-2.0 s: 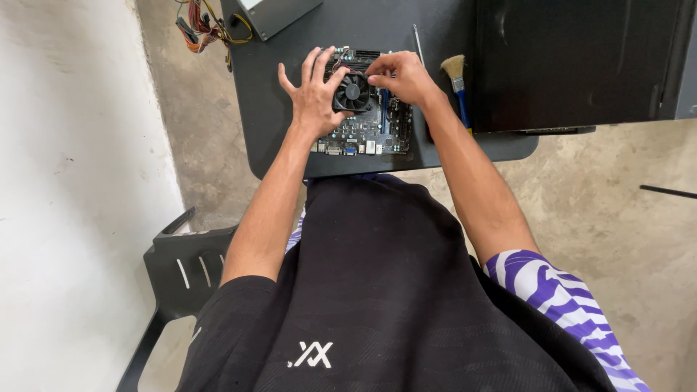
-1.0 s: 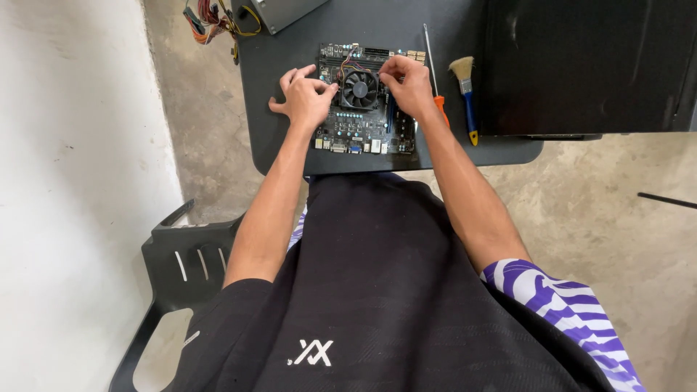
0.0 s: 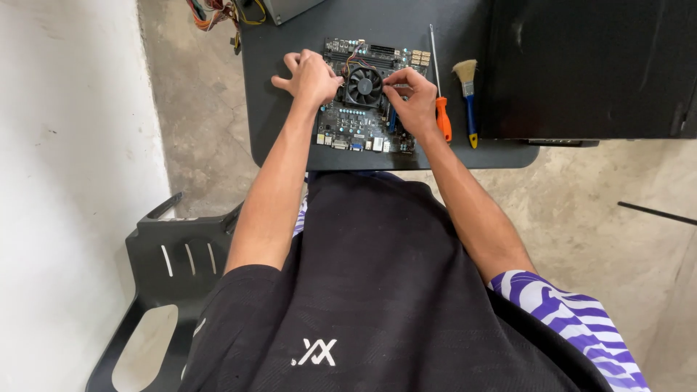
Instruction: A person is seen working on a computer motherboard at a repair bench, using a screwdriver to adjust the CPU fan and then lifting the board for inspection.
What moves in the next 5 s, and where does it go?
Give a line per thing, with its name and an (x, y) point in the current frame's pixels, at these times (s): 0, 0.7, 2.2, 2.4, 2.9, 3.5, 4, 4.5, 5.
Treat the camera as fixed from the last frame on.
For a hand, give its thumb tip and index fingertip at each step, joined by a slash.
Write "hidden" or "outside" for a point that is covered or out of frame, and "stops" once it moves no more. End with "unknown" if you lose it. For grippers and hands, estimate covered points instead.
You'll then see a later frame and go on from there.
left hand: (343, 80)/(335, 89) (343, 81)/(336, 89) (344, 81)/(334, 82) (341, 83)/(335, 87) (343, 80)/(340, 95) (348, 79)/(334, 92) (347, 77)/(334, 90) (342, 79)/(329, 75) (325, 65)/(328, 63)
right hand: (384, 85)/(386, 79) (382, 96)/(388, 96) (381, 98)/(386, 86) (380, 99)/(387, 85) (383, 97)/(385, 74) (391, 91)/(385, 80) (381, 108)/(384, 86) (380, 110)/(385, 85) (386, 103)/(387, 79)

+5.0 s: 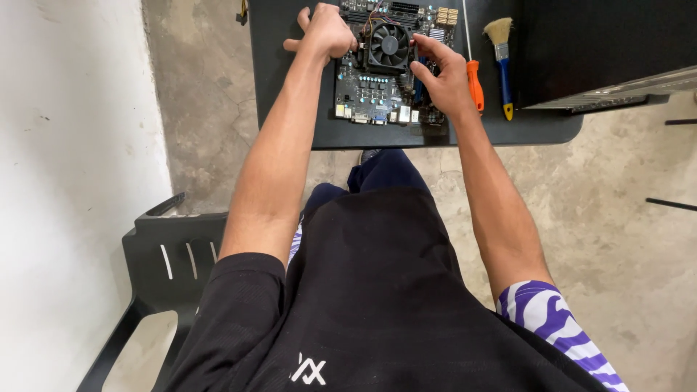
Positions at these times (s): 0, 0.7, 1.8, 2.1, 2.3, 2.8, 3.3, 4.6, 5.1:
left hand: (337, 32)/(340, 32) (355, 60)/(356, 74) (359, 46)/(356, 69) (364, 48)/(362, 74) (367, 56)/(358, 66) (378, 63)/(332, 42) (358, 50)/(354, 53) (341, 54)/(339, 43) (342, 60)/(334, 38)
right hand: (411, 63)/(412, 32) (406, 74)/(406, 46) (408, 74)/(417, 57) (408, 60)/(417, 57) (408, 60)/(416, 56) (402, 79)/(406, 48) (400, 77)/(404, 46) (410, 33)/(424, 52) (411, 30)/(422, 38)

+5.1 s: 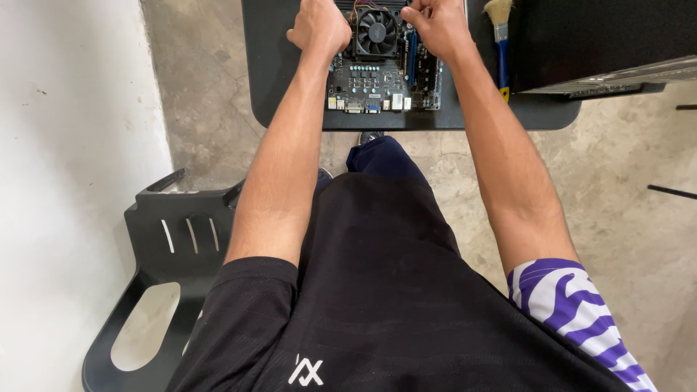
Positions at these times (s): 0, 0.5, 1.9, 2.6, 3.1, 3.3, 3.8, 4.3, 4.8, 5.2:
motherboard with black CPU fan: (384, 50) (384, 50) (384, 50) (384, 50) (384, 50) (384, 50) (381, 46) (359, 10) outside outside
multicolored fan cable with white plug: (360, 7) (360, 7) (360, 7) (360, 7) (360, 7) (360, 7) (360, 8) outside outside outside
left hand: (334, 40)/(325, 17) (336, 34)/(335, 26) (339, 35)/(343, 38) (360, 63)/outside (359, 48)/outside (358, 53)/outside (353, 41)/outside (328, 16)/outside outside outside
right hand: (403, 9)/(415, 18) (399, 12)/(402, 11) (397, 37)/(398, 26) (390, 38)/(399, 0) (382, 56)/outside (384, 54)/outside (381, 46)/outside outside outside outside

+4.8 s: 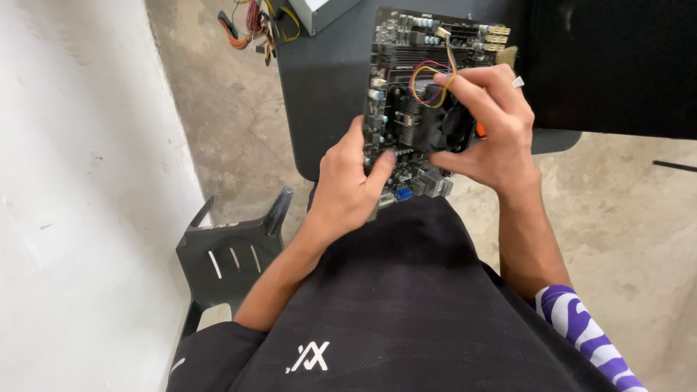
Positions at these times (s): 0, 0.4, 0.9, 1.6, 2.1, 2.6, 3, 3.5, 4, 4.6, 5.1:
motherboard with black CPU fan: (429, 105) (433, 98) (498, 127) (453, 102) (405, 110) (392, 113) stops
multicolored fan cable with white plug: (435, 79) (397, 69) (420, 55) (419, 87) (379, 86) (367, 89) (369, 92) (373, 88) (354, 100) (348, 104) (347, 100)
left hand: (389, 147)/(383, 126) (404, 128)/(385, 82) (405, 129)/(423, 98) (440, 153)/(380, 79) (393, 116)/(358, 89) (376, 115)/(336, 101) (354, 121)/(331, 108) (337, 144)/(333, 127) (343, 88)/(342, 79) (337, 99)/(338, 98) (335, 99)/(338, 95)
right hand: (438, 135)/(442, 76) (411, 139)/(425, 68) (611, 153)/(610, 85) (490, 92)/(563, 43) (436, 82)/(464, 70) (419, 94)/(442, 82) (411, 85)/(413, 67) (372, 66)/(371, 68) (345, 86)/(340, 84) (341, 101)/(341, 98) (344, 95)/(344, 96)

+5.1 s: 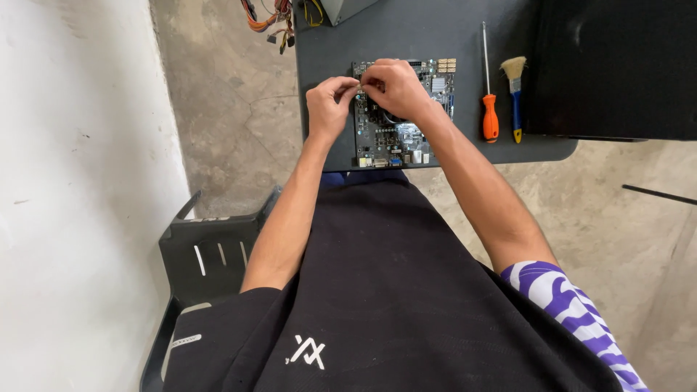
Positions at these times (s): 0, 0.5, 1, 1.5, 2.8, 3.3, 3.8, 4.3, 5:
multicolored fan cable with white plug: (366, 89) (362, 91) (361, 91) (360, 90) (373, 87) (361, 92) (360, 89) (360, 89) (383, 91)
left hand: (355, 86)/(359, 82) (347, 105)/(355, 93) (349, 104)/(356, 89) (350, 103)/(357, 88) (354, 90)/(361, 74) (341, 99)/(360, 94) (341, 96)/(357, 87) (353, 91)/(357, 94) (361, 91)/(357, 94)
right hand: (364, 84)/(363, 84) (367, 81)/(372, 87) (365, 81)/(373, 89) (363, 82)/(371, 90) (367, 73)/(367, 75) (366, 81)/(368, 89) (367, 83)/(371, 90) (370, 83)/(369, 89) (453, 137)/(454, 131)

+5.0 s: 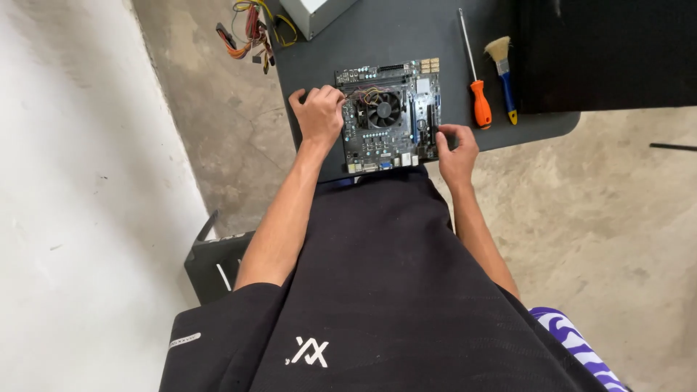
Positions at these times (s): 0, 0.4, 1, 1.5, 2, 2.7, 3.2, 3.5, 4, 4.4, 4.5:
multicolored fan cable with white plug: (365, 96) (378, 96) (360, 97) (356, 94) (352, 85) (347, 87) (349, 87) (352, 90) (352, 87) stops
left hand: (343, 100)/(340, 102) (360, 102)/(366, 88) (357, 103)/(355, 93) (344, 89)/(344, 83) (340, 81)/(342, 88) (339, 79)/(342, 84) (337, 87)/(346, 84) (342, 90)/(346, 90) (352, 89)/(354, 84) (353, 94)/(351, 91) (356, 93)/(352, 90)
right hand: (440, 132)/(439, 126) (405, 107)/(396, 91) (374, 93)/(370, 84) (370, 92)/(363, 84) (368, 84)/(357, 84) (363, 88)/(348, 80) (356, 88)/(350, 81) (347, 86)/(350, 81) (349, 109)/(348, 99) (348, 94)/(351, 93) (348, 92)/(351, 91)

